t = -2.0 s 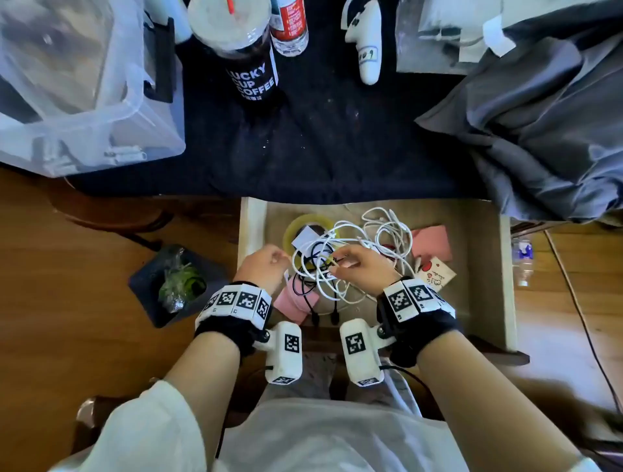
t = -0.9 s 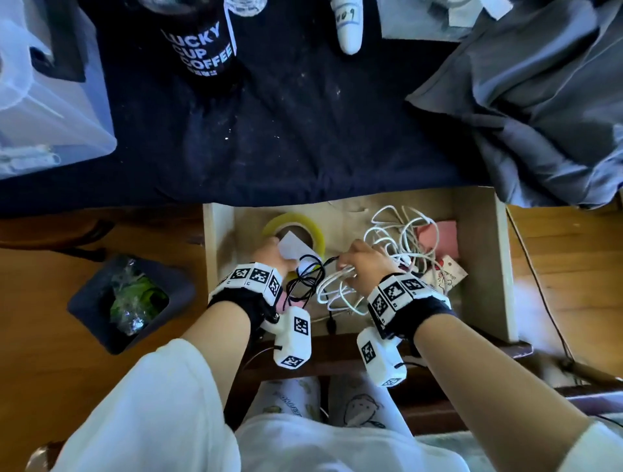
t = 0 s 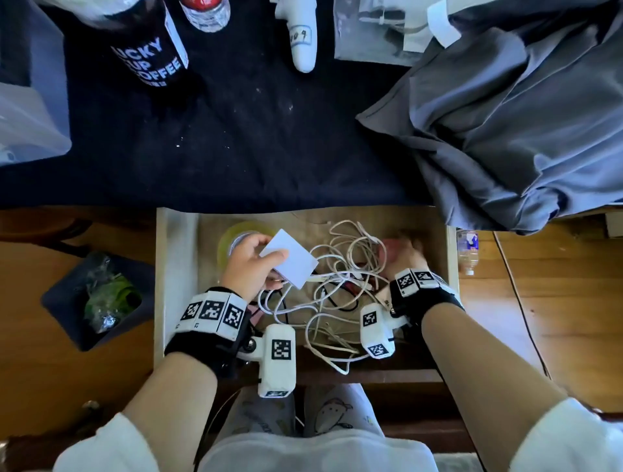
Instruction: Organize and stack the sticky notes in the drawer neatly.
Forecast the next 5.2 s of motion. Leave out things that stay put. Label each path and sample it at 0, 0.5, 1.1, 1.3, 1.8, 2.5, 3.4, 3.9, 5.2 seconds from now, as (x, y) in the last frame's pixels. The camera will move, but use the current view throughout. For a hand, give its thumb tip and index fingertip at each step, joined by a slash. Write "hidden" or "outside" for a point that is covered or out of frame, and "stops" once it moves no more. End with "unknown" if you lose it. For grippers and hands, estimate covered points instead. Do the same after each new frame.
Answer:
pale blue-white note pad: (290, 258) (282, 260) (259, 266) (249, 275) (239, 270) (198, 256) (169, 282) (157, 283) (238, 272)
coral sticky note pad: (391, 250) (387, 274) (345, 263) (311, 268) (283, 274) (198, 290) (151, 312) (137, 315) (228, 309)
light pink sticky note pad: (255, 313) (255, 313) (255, 313) (255, 313) (255, 313) (255, 313) (241, 321) (251, 310) (263, 307)
left hand: (283, 249)/(279, 244) (272, 250)/(273, 253) (244, 243)/(255, 260) (250, 277)/(242, 249) (241, 276)/(236, 261) (202, 274)/(205, 263) (177, 297)/(173, 282) (167, 297)/(155, 274) (232, 283)/(231, 250)
right hand: (379, 256)/(386, 249) (393, 267)/(398, 259) (367, 247)/(373, 237) (336, 264)/(341, 248) (305, 281)/(311, 267) (249, 257)/(232, 273) (238, 318)/(240, 297) (255, 309)/(246, 305) (272, 257)/(260, 254)

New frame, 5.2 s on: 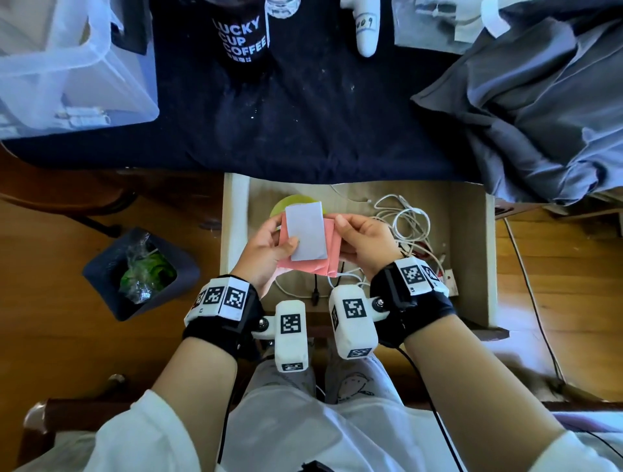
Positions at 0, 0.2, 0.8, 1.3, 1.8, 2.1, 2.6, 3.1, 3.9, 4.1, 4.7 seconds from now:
pale blue-white note pad: (306, 231) (299, 222) (292, 223) (288, 245) (288, 249) (271, 249) (267, 249) (266, 241) (288, 256) stops
coral sticky note pad: (316, 249) (314, 241) (303, 239) (299, 255) (299, 248) (284, 249) (280, 249) (279, 241) (300, 256) stops
light pink sticky note pad: (316, 270) (304, 260) hidden hidden hidden hidden hidden hidden hidden hidden hidden
yellow tape roll: (290, 205) (290, 205) (290, 205) (290, 205) (290, 205) (290, 205) (303, 218) (323, 216) (280, 274) stops
black data cable: (316, 288) (316, 288) (316, 288) (316, 288) (316, 288) (316, 288) (316, 288) (316, 288) (369, 199) stops
tangled white cables: (401, 229) (401, 229) (401, 229) (401, 229) (401, 229) (401, 229) (401, 229) (401, 229) (421, 215) (418, 218) (408, 223)
left hand: (298, 241)/(296, 213) (292, 235)/(291, 209) (287, 235)/(275, 211) (291, 262)/(277, 228) (285, 268)/(275, 222) (266, 266)/(266, 236) (263, 262)/(262, 233) (262, 257)/(255, 224) (285, 269)/(282, 254) stops
right hand: (334, 219)/(322, 217) (326, 229)/(316, 222) (306, 255)/(296, 220) (301, 249)/(295, 238) (301, 247)/(302, 240) (300, 241)/(292, 234) (292, 246)/(287, 242) (311, 253)/(311, 232) (355, 243)/(361, 213) (340, 250)/(335, 242) (331, 300)/(343, 305)

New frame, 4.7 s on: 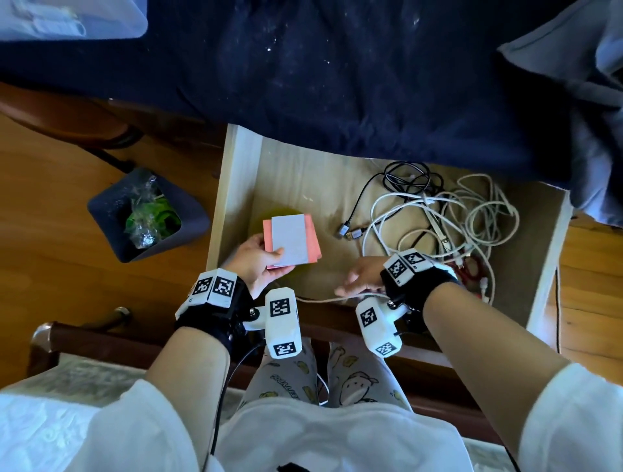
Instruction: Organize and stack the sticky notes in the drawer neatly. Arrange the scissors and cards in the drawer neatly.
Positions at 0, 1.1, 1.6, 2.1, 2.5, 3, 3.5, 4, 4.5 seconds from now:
pale blue-white note pad: (289, 239) (300, 208) (295, 204) (302, 205) (276, 197) stops
coral sticky note pad: (305, 239) (313, 212) (309, 208) (304, 207) (286, 198) (292, 196) stops
small cartoon card: (466, 301) (466, 301) (466, 301) (466, 301) (466, 301) (466, 301) (466, 301) (432, 270) (399, 238)
left hand: (284, 253)/(283, 235) (290, 219)/(294, 193) (286, 213)/(289, 189) (286, 226)/(279, 204) (272, 239)/(265, 219) (301, 229)/(308, 214) (389, 274)/(390, 269) (369, 264)/(372, 259) (307, 240)/(321, 233)
right hand: (335, 294)/(347, 301) (310, 215)/(310, 214) (313, 216)/(312, 228) (306, 205)/(315, 203) (280, 198)/(291, 195) (371, 246)/(370, 235) (470, 308)/(451, 277) (452, 301)/(455, 289) (401, 243)/(413, 223)

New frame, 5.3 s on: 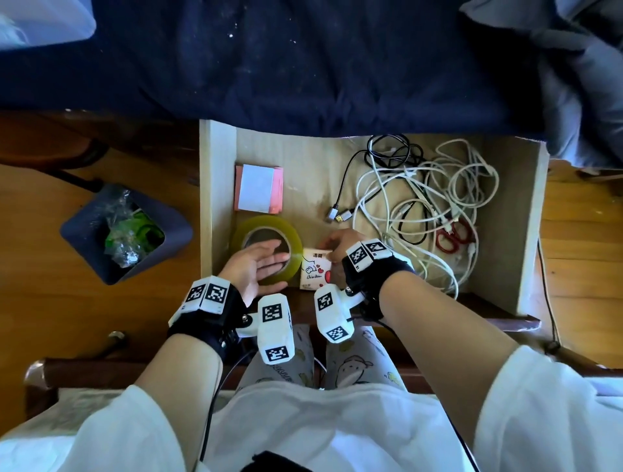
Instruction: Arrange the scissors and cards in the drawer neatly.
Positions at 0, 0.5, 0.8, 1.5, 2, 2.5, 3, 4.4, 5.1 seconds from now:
red-handled scissors: (452, 234) (452, 234) (450, 231) (444, 232) (463, 223) (357, 219) (263, 218) (367, 268) (366, 277)
black data cable: (390, 154) (390, 154) (390, 154) (390, 154) (390, 154) (390, 154) (387, 156) (419, 168) (419, 168)
tangled white cables: (430, 200) (430, 200) (430, 200) (426, 193) (441, 182) (455, 182) (430, 183) (465, 177) (472, 179)
left hand: (272, 249)/(282, 244) (336, 230)/(348, 225) (388, 245)/(397, 237) (398, 249)/(403, 222) (416, 202)/(413, 204) (361, 196)/(382, 225) (243, 203)/(270, 202) (360, 247)/(376, 265) (353, 239)/(354, 258)
right hand: (330, 259)/(323, 248) (445, 231)/(436, 220) (438, 247)/(430, 241) (441, 247)/(427, 233) (447, 198)/(443, 216) (363, 211)/(356, 232) (338, 219)/(331, 186) (453, 212)/(442, 202) (438, 220)/(432, 205)

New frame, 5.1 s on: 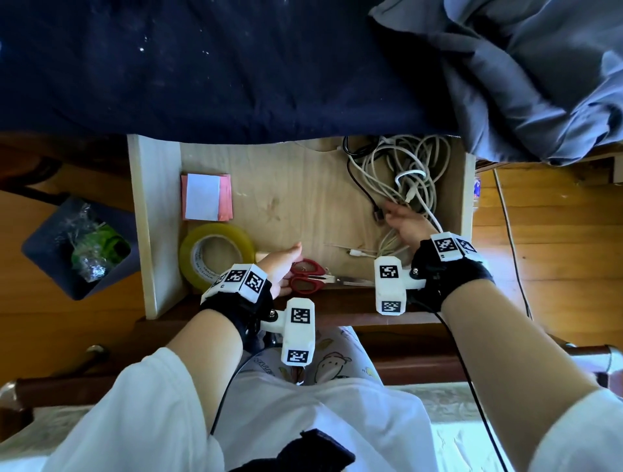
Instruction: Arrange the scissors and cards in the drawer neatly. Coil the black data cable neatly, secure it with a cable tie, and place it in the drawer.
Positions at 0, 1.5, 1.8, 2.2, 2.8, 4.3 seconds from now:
black data cable: (360, 165) (335, 187) (313, 184) (325, 146) (346, 69) (224, 13)
left hand: (301, 242)/(308, 260) (295, 175)/(312, 185) (290, 170)/(310, 179) (283, 86)/(325, 95) (343, 117)/(359, 102) (154, 33)/(151, 115)
right hand: (385, 217)/(380, 203) (330, 254)/(322, 242) (348, 215)/(339, 187) (338, 194)/(336, 176) (399, 35)/(380, 6) (282, 159)/(272, 153)

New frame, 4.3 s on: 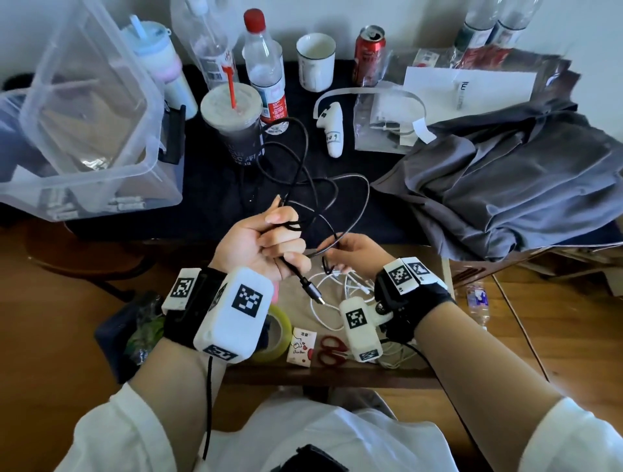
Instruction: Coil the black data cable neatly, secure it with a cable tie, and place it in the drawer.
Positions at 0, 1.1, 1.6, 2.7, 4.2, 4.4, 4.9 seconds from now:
black data cable: (310, 195) (326, 194) (321, 192) (338, 244) (338, 241) (337, 239) (339, 232)
left hand: (297, 205)/(302, 226) (309, 209)/(311, 231) (269, 185)/(332, 207) (330, 231)/(342, 235) (311, 235)/(313, 241) (312, 235)/(310, 237) (326, 230)/(322, 229)
right hand: (325, 252)/(320, 249) (402, 199)/(397, 205) (406, 197)/(396, 200) (337, 229)/(342, 233) (390, 204)/(393, 208) (394, 202)/(398, 202) (352, 224)/(358, 221)

